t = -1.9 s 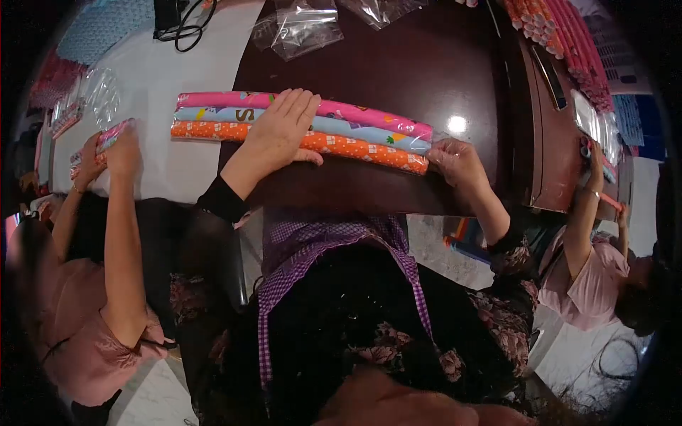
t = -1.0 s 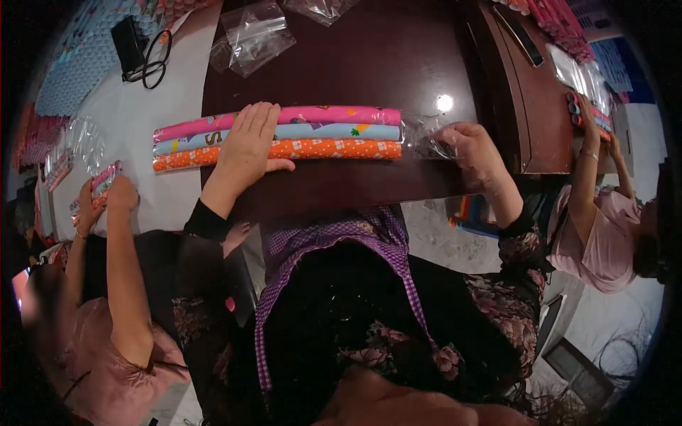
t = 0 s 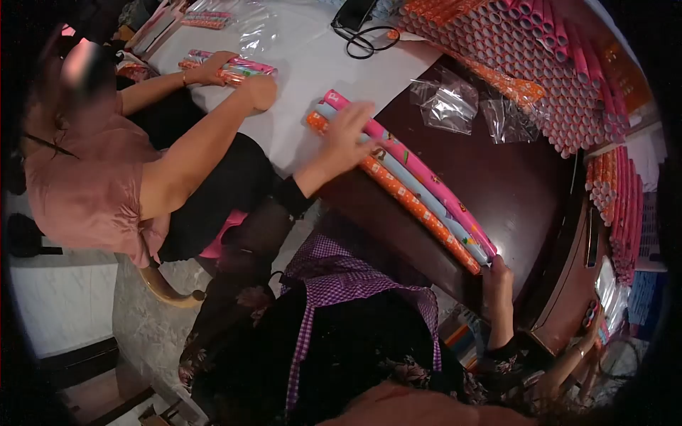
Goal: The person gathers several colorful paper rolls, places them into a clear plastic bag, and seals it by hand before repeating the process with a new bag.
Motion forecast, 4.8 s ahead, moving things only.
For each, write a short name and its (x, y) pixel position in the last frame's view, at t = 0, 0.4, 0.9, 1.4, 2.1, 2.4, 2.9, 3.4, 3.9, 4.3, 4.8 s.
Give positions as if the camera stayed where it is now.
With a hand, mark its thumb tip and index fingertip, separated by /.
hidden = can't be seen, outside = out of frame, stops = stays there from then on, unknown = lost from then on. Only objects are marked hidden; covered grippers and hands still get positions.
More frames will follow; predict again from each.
bagged bundle of three paper rolls: (410, 179) (413, 183) (420, 195) (390, 173) (239, 42) (195, 32) (206, 36) (194, 38) (191, 33) (198, 24) (198, 22)
left hand: (384, 143)/(372, 107) (325, 93)/(327, 97) (329, 91)/(324, 103) (316, 80)/(311, 79) (323, 69)/(332, 63) (262, 44)/(272, 38) (288, 57)/(290, 56) (310, 97)/(312, 84) (282, 103)/(287, 101) (266, 88)/(265, 92) (351, 108)/(350, 101)
right hand: (485, 270)/(489, 260) (487, 279)/(487, 271) (483, 281)/(483, 280) (466, 259)/(464, 257) (391, 123)/(394, 125) (307, 57)/(311, 58) (275, 43)/(282, 46) (242, 48)/(254, 48) (235, 48)/(240, 49) (229, 52)/(236, 49) (333, 119)/(329, 110)

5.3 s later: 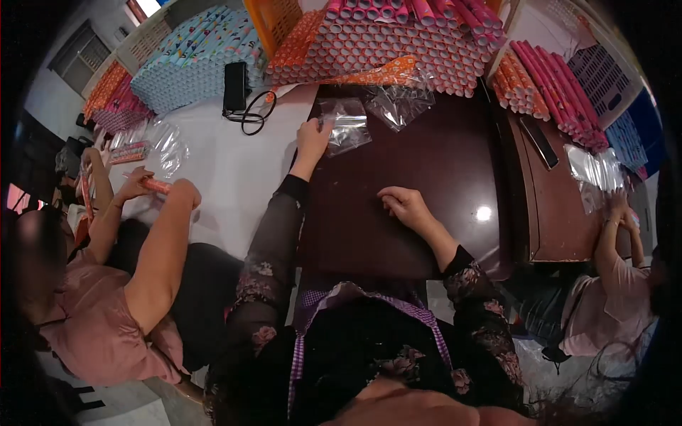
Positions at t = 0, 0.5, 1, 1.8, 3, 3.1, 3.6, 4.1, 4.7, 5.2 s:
clear plastic bag: (343, 126) (349, 101) (384, 213) (385, 198) (357, 173) (357, 173) (338, 178) (371, 206) (367, 209) (350, 212)
left hand: (328, 120)/(320, 124) (311, 93)/(330, 89) (366, 196)/(373, 201) (370, 223)/(368, 222) (301, 172)/(301, 173) (300, 173)/(300, 172) (398, 170)/(393, 159) (390, 169)/(388, 168) (372, 167)/(370, 161) (333, 141)/(325, 139)
right hand: (385, 198)/(379, 195) (393, 183)/(394, 165) (440, 151)/(403, 147) (416, 177)/(412, 178) (426, 175)/(421, 161) (428, 171)/(425, 154) (422, 175)/(420, 148) (419, 178)/(416, 177) (425, 188)/(425, 191) (416, 194)/(411, 194)

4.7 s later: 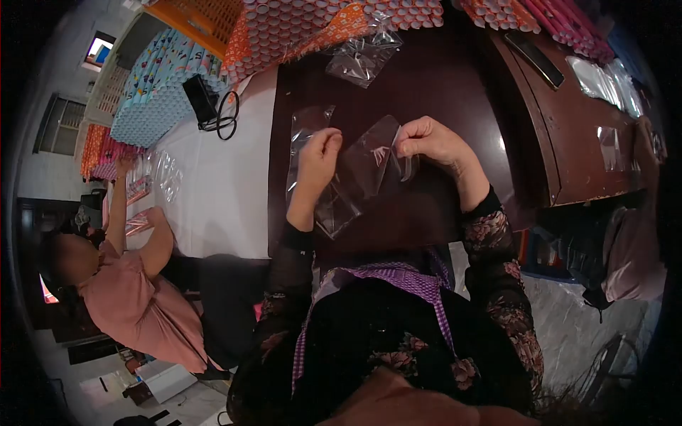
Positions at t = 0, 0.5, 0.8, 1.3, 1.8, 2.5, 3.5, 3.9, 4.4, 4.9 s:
clear plastic bag: (346, 186) (338, 189) (352, 185) (367, 189) (377, 181) (377, 178) (347, 171) (366, 113) (362, 110) (376, 110)
left hand: (339, 139)/(336, 134) (304, 120)/(296, 120) (327, 113)/(329, 110) (367, 128)/(369, 124) (371, 121)/(365, 121) (367, 117)/(356, 107) (404, 154)/(400, 155) (356, 200)/(349, 177) (294, 124)/(282, 96) (313, 127)/(298, 109)
right hand: (399, 149)/(402, 152) (395, 155)/(392, 156) (404, 106)/(403, 95) (391, 144)/(383, 133) (393, 146)/(391, 138) (389, 137)/(394, 137) (402, 116)/(402, 114) (456, 79)/(453, 91) (430, 99)/(428, 107) (450, 94)/(452, 109)

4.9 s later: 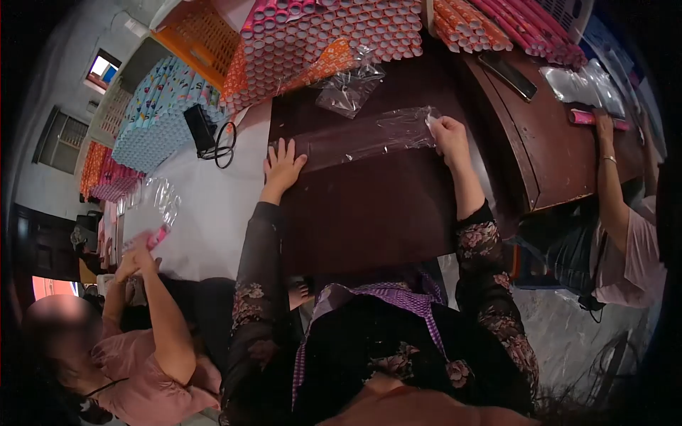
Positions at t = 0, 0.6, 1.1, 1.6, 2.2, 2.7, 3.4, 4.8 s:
clear plastic bag: (362, 138) (317, 155) (301, 154) (281, 169) (318, 161) (299, 144) (278, 157) (278, 157)
pink patterned paper roll: hidden hidden hidden outside outside outside outside (276, 158)
left hand: (305, 157)/(291, 140) (388, 147)/(375, 146) (384, 163)/(378, 164) (360, 153)/(351, 142) (329, 166)/(302, 150) (303, 153)/(278, 141) (295, 151)/(275, 140) (227, 148)/(261, 138)
right hand: (429, 119)/(431, 133) (383, 143)/(390, 142) (387, 144)/(393, 139) (375, 146)/(375, 153) (389, 136)/(388, 143) (399, 122)/(397, 127) outside (372, 235)/(353, 246)

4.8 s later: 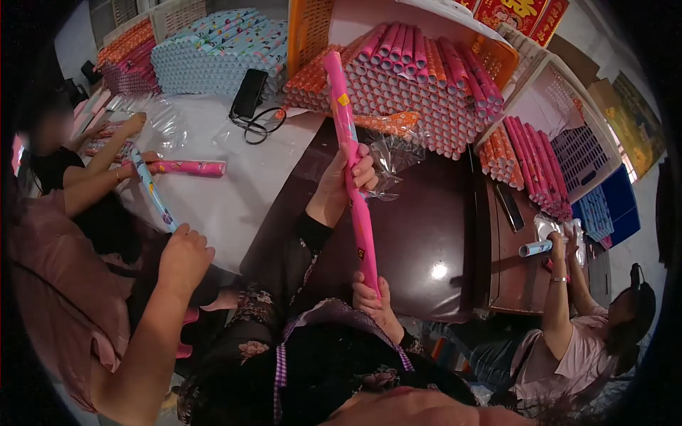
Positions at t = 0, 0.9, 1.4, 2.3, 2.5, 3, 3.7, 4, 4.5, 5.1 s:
pink patterned paper roll: (354, 176) (406, 190) (342, 204) (386, 236) (381, 228) (379, 216) (373, 214) (364, 211) (342, 203) (326, 198)
left hand: (336, 141)/(363, 155) (391, 209)/(387, 202) (383, 232)/(379, 227) (318, 223)/(320, 208) (310, 211)/(314, 200) (307, 201)/(313, 192) (307, 200)/(314, 191) (309, 202)/(314, 192) (307, 201)/(312, 191) (304, 198)/(309, 189)
right hand: (381, 275)/(361, 277) (398, 242)/(412, 205) (401, 254)/(410, 241) (415, 255)/(419, 242) (411, 246)/(417, 232) (411, 232)/(417, 217) (395, 156)/(397, 146) (322, 69)/(325, 67) (259, 57)/(259, 47) (254, 56)/(257, 54)

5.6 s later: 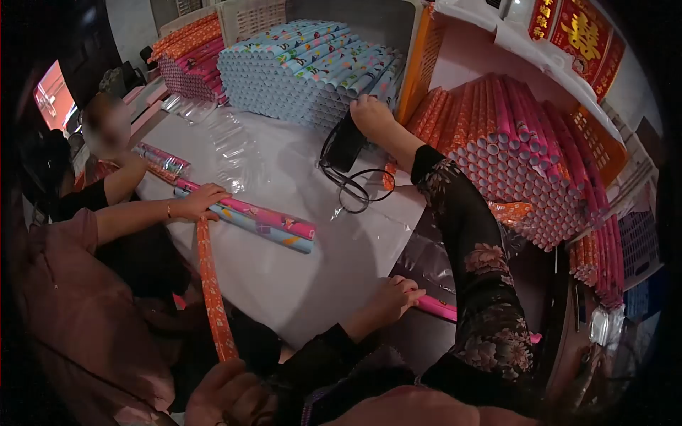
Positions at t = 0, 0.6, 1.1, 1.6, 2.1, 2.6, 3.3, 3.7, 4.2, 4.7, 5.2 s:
pink patterned paper roll: (453, 313) (452, 312) (448, 309) (470, 321) (479, 325) (476, 322) (476, 318) (476, 317) (479, 318) (476, 319) (482, 322)
light blue patterned paper roll: (378, 83) (380, 94) (383, 93) (425, 170) (464, 347) (460, 328) (465, 330) (467, 329) (474, 331) (473, 331) (478, 334)
left hand: (415, 304)/(422, 295) (415, 302)/(422, 293) (416, 303)/(422, 294) (413, 299)/(424, 293) (415, 297)/(422, 288) (413, 295)/(422, 288) (413, 321)/(424, 293) (412, 323)/(423, 294) (414, 322)/(423, 294) (416, 323)/(425, 291) (425, 290)/(425, 275)
right hand: (359, 114)/(360, 109) (381, 95)/(381, 107) (369, 93)/(366, 100) (443, 266)/(440, 264) (520, 395)/(519, 383) (518, 367)/(517, 352) (522, 350)/(526, 340) (524, 348)/(529, 338) (502, 343)/(516, 324) (475, 340)/(491, 309) (474, 336)/(489, 312)

